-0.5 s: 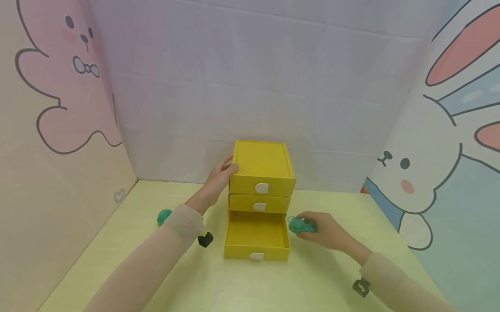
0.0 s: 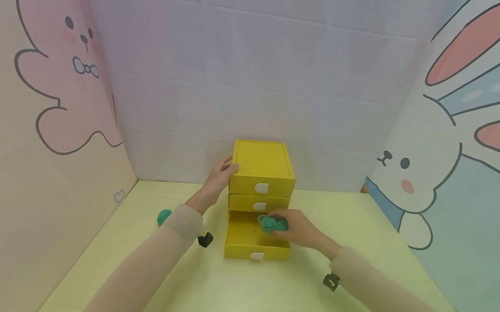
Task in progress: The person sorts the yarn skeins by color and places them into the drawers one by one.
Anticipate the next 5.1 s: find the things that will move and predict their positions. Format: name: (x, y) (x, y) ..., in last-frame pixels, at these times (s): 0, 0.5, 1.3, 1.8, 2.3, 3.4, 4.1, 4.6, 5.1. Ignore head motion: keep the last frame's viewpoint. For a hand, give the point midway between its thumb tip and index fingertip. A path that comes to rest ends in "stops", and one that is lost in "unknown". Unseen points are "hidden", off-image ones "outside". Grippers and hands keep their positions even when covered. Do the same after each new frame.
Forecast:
green twisted yarn skein: (273, 224) (253, 229) (245, 231) (244, 234) stops
right hand: (267, 227) (248, 230) (239, 233) (241, 230) (255, 225) (293, 172) (288, 165) stops

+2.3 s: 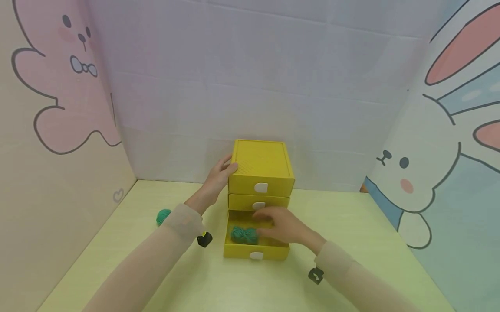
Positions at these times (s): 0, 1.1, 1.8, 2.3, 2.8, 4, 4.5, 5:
green yarn ball: (164, 218) (164, 218) (164, 218) (164, 218) (164, 218) (167, 216) (188, 213) (220, 213)
right hand: (254, 225) (292, 172) (287, 164) stops

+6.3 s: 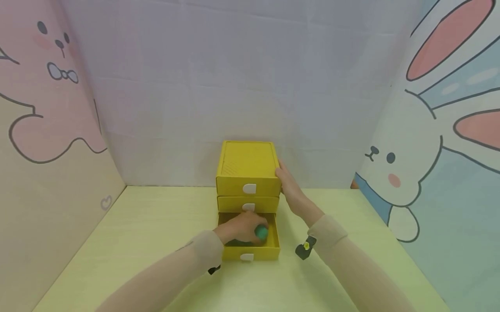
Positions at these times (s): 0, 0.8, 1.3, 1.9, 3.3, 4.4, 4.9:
yellow drawer with white handle: (248, 239) (248, 239) (248, 239) (248, 239) (247, 239) (247, 223) (247, 218)
left hand: (263, 237) (259, 233) (247, 232) (240, 253) (247, 259) (248, 234) (247, 225)

